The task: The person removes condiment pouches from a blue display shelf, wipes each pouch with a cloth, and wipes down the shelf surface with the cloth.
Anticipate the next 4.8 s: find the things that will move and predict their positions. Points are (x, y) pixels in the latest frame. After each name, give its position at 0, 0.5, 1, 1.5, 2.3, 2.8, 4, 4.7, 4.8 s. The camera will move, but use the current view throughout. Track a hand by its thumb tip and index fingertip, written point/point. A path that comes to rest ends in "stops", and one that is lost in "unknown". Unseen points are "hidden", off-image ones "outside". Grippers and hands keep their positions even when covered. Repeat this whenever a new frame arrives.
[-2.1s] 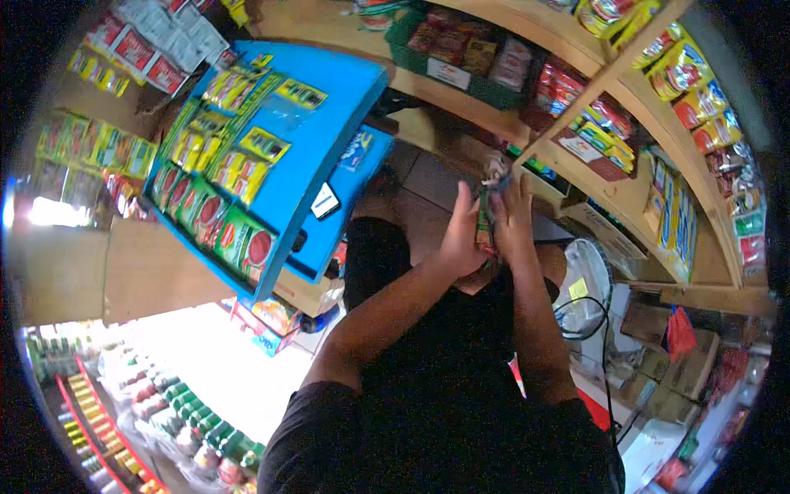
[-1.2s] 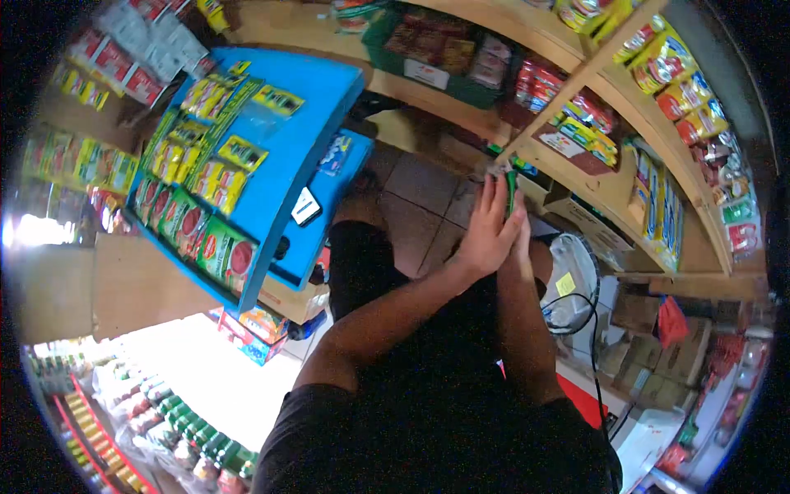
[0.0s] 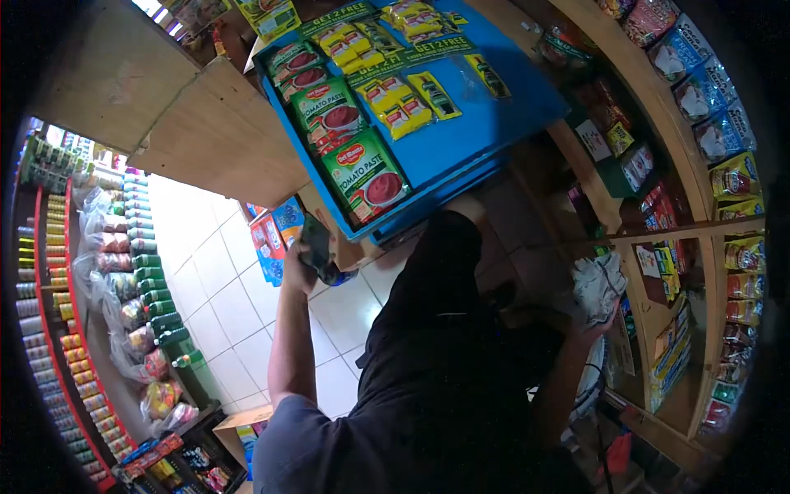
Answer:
grey-white cleaning cloth: (597, 287) (594, 285) (591, 297) (601, 254) (593, 252) (577, 311) (598, 293) (593, 284) (594, 287)
green tomato paste pouch: (316, 243) (319, 222) hidden hidden hidden hidden hidden hidden hidden
green tomato paste pouch: (331, 114) (333, 111) (310, 87) (570, 238) (572, 274) (606, 282) (511, 262) (326, 228) hidden
left hand: (307, 248)/(319, 227) (310, 114)/(282, 123) (300, 90)/(301, 84) (571, 207)/(590, 222) (578, 219)/(600, 246) (614, 273)/(615, 230) (466, 245)/(506, 247) (268, 151)/(252, 142) (317, 125)/(302, 108)
right hand: (616, 302)/(610, 277) (618, 297)/(607, 271) (614, 322)/(605, 294) (598, 275)/(603, 245) (579, 271)/(600, 250) (609, 294)/(601, 272) (613, 294)/(608, 279) (615, 291)/(609, 269) (611, 302)/(606, 279)

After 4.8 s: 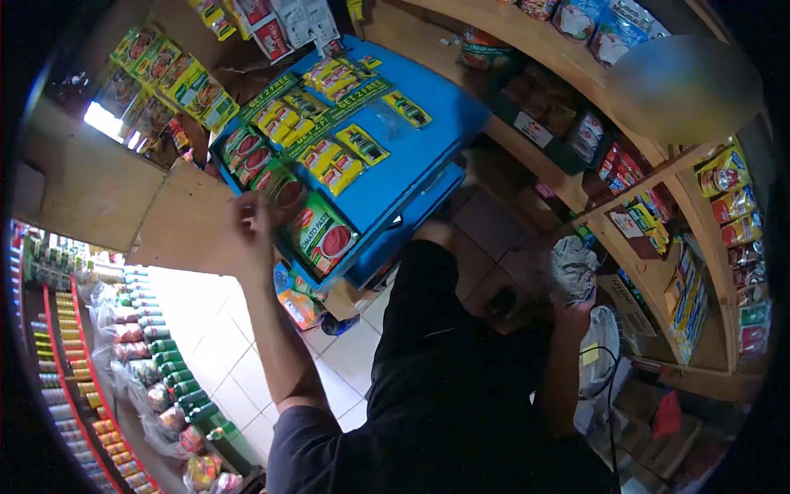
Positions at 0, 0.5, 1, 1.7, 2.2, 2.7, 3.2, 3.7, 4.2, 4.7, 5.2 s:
grey-white cleaning cloth: (571, 269) (571, 281) (554, 275) (570, 257) (555, 263) (556, 261) (553, 261) (571, 267) (576, 259) (582, 273) (571, 268)
green tomato paste pouch: (323, 233) (324, 234) (506, 258) (530, 254) (541, 252) (566, 269) (579, 256) (574, 249) (575, 282) (460, 275) (367, 285)
left hand: (265, 203)/(251, 191) (314, 237)/(311, 209) (472, 213)/(505, 210) (544, 237)/(566, 247) (519, 224)/(555, 245) (551, 245)/(559, 255) (582, 256)/(580, 237) (533, 227)/(553, 227) (546, 235)/(569, 259) (431, 275)/(450, 266) (292, 276)/(304, 268)
right hand: (594, 278)/(581, 258) (595, 279)/(587, 255) (578, 283)/(572, 278) (549, 273)/(562, 247) (539, 285)/(548, 259) (546, 274)/(543, 266) (551, 268)/(536, 263) (554, 278)/(564, 250) (568, 267)/(570, 257) (600, 276)/(589, 258) (590, 274)/(577, 256)

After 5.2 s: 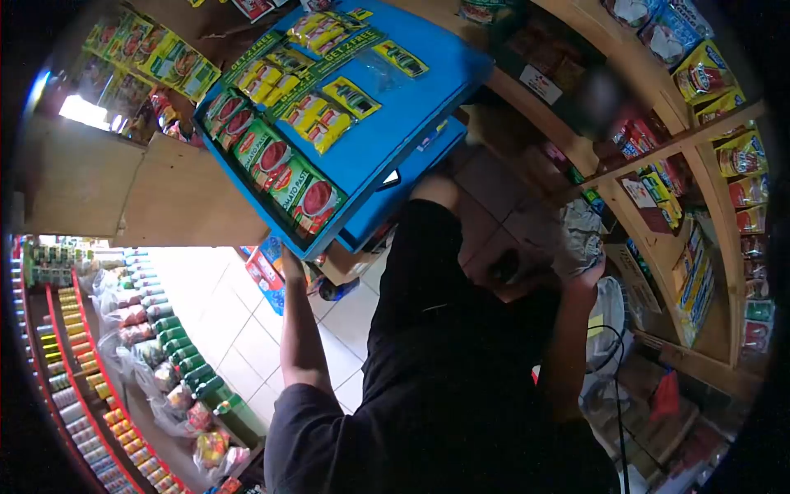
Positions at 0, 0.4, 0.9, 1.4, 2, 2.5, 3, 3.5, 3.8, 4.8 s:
grey-white cleaning cloth: (580, 235) (575, 237) (571, 255) (555, 247) (555, 247) (559, 262) (571, 285) (563, 224) (552, 224) (564, 200)
green tomato paste pouch: (355, 251) (290, 258) hidden hidden hidden hidden hidden hidden hidden hidden
green tomato paste pouch: (307, 198) (307, 198) (307, 198) (307, 198) (295, 181) (531, 243) (571, 232) (576, 212) (562, 202) (545, 223)
left hand: (285, 242)/(298, 233) (235, 185)/(226, 177) (294, 219)/(309, 165) (291, 187)/(301, 163) (261, 179)/(255, 149) (543, 207)/(542, 180) (557, 197)/(562, 186) (537, 195)/(572, 209) (527, 185)/(566, 202) (525, 184)/(559, 204)
right hand: (600, 243)/(587, 223) (596, 242)/(581, 223) (597, 254)/(585, 233) (588, 251)/(572, 230) (582, 257)/(571, 239) (588, 247)/(569, 231) (598, 258)/(582, 238) (556, 245)/(573, 213) (547, 244)/(556, 214) (549, 211)/(569, 190)

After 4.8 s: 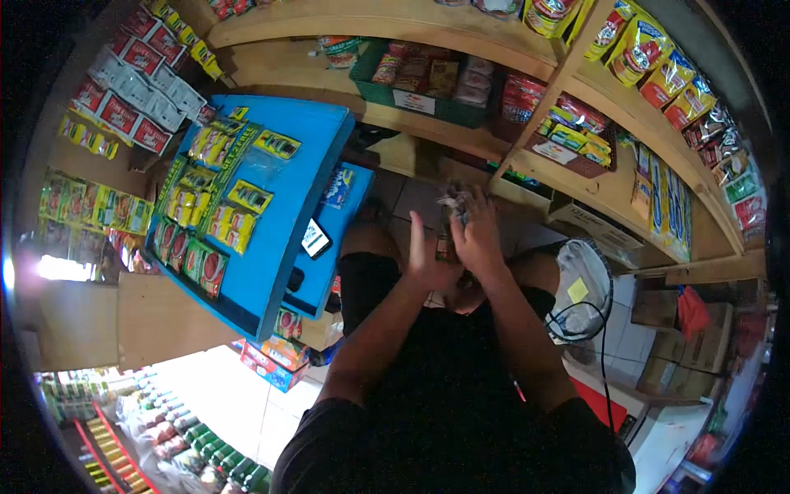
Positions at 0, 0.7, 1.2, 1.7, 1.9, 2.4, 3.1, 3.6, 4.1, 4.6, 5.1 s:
grey-white cleaning cloth: (459, 204) (497, 247) (465, 220) (506, 239) (515, 233) (479, 241) (494, 238) (497, 233) (505, 240) (479, 248) (441, 212)
green tomato paste pouch: (447, 235) (486, 209) (475, 208) (473, 226) (481, 236) (428, 256) (303, 348) (261, 334) hidden hidden hidden
green tomato paste pouch: (205, 267) (205, 267) (205, 267) (205, 267) (205, 267) (205, 267) (205, 267) (205, 267) (192, 260) (163, 290) (415, 255)
left hand: (410, 210)/(458, 210) (480, 209)/(470, 183) (443, 203)/(478, 203) (420, 205)/(478, 203) (410, 213)/(459, 209) (414, 246)/(415, 232) (297, 349)/(291, 334) (215, 318)/(208, 319) (209, 263)/(203, 257) (166, 312)/(162, 291) (353, 231)/(419, 200)
right hand: (448, 221)/(461, 192) (511, 227)/(486, 212) (460, 245)/(479, 209) (516, 227)/(507, 217) (527, 226)/(505, 210) (503, 223)/(478, 213) (529, 225)/(495, 214) (530, 227)/(503, 209) (541, 238)/(513, 216) (519, 239)/(489, 218) (436, 263)/(424, 220)

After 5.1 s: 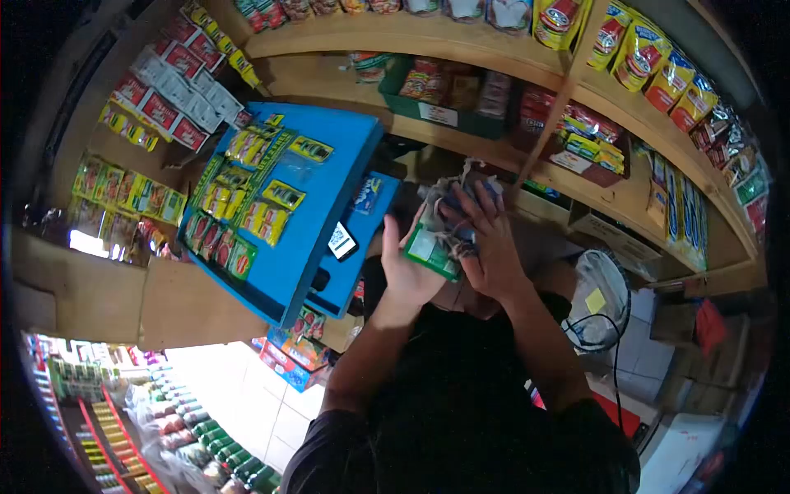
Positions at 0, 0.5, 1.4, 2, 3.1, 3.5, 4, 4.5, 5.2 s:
grey-white cleaning cloth: (459, 207) (457, 210) (479, 214) (508, 267) (471, 220) (491, 212) (527, 244) (511, 209) (574, 234)
green tomato paste pouch: (434, 245) (438, 241) (456, 239) (497, 229) (483, 211) (469, 226) (489, 234) (506, 222) (390, 266)
left hand: (380, 220)/(440, 196) (402, 212)/(457, 192) (411, 212)/(472, 205) (478, 225)/(469, 204) (424, 204)/(473, 194) (417, 207)/(475, 203) (474, 221)/(493, 209) (505, 238)/(499, 223) (383, 273)/(398, 256)
right hand: (454, 253)/(443, 214) (456, 249)/(451, 201) (466, 243)/(476, 200) (531, 236)/(505, 222) (464, 252)/(460, 219) (474, 235)/(487, 204) (534, 233)/(514, 223) (513, 228)/(502, 221) (607, 233)/(587, 211)

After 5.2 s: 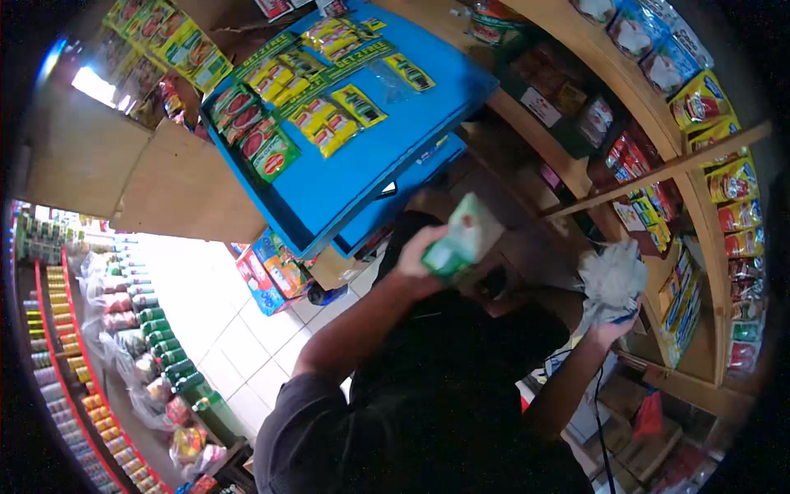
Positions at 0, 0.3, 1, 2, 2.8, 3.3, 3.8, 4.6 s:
grey-white cleaning cloth: (611, 284) (609, 277) (599, 269) (591, 258) (595, 267) (547, 258) (569, 271) (607, 258)
green tomato paste pouch: (459, 238) (316, 270) (304, 251) (311, 253) (311, 253) hidden hidden hidden
green tomato paste pouch: (231, 105) (231, 105) (231, 105) (231, 105) (239, 104) (410, 134) (544, 264) (518, 255)
left hand: (455, 245)/(469, 231) (320, 270)/(326, 258) (319, 247)/(302, 237) (227, 224)/(213, 222) (238, 115)/(228, 102) (373, 174)/(384, 142) (501, 229)/(505, 208) (493, 222)/(545, 240)
right hand: (638, 299)/(630, 271) (635, 289)/(627, 269) (627, 279)/(615, 255) (619, 270)/(608, 250) (623, 281)/(611, 254) (591, 260)/(573, 238) (583, 260)/(558, 243) (639, 268)/(628, 239)

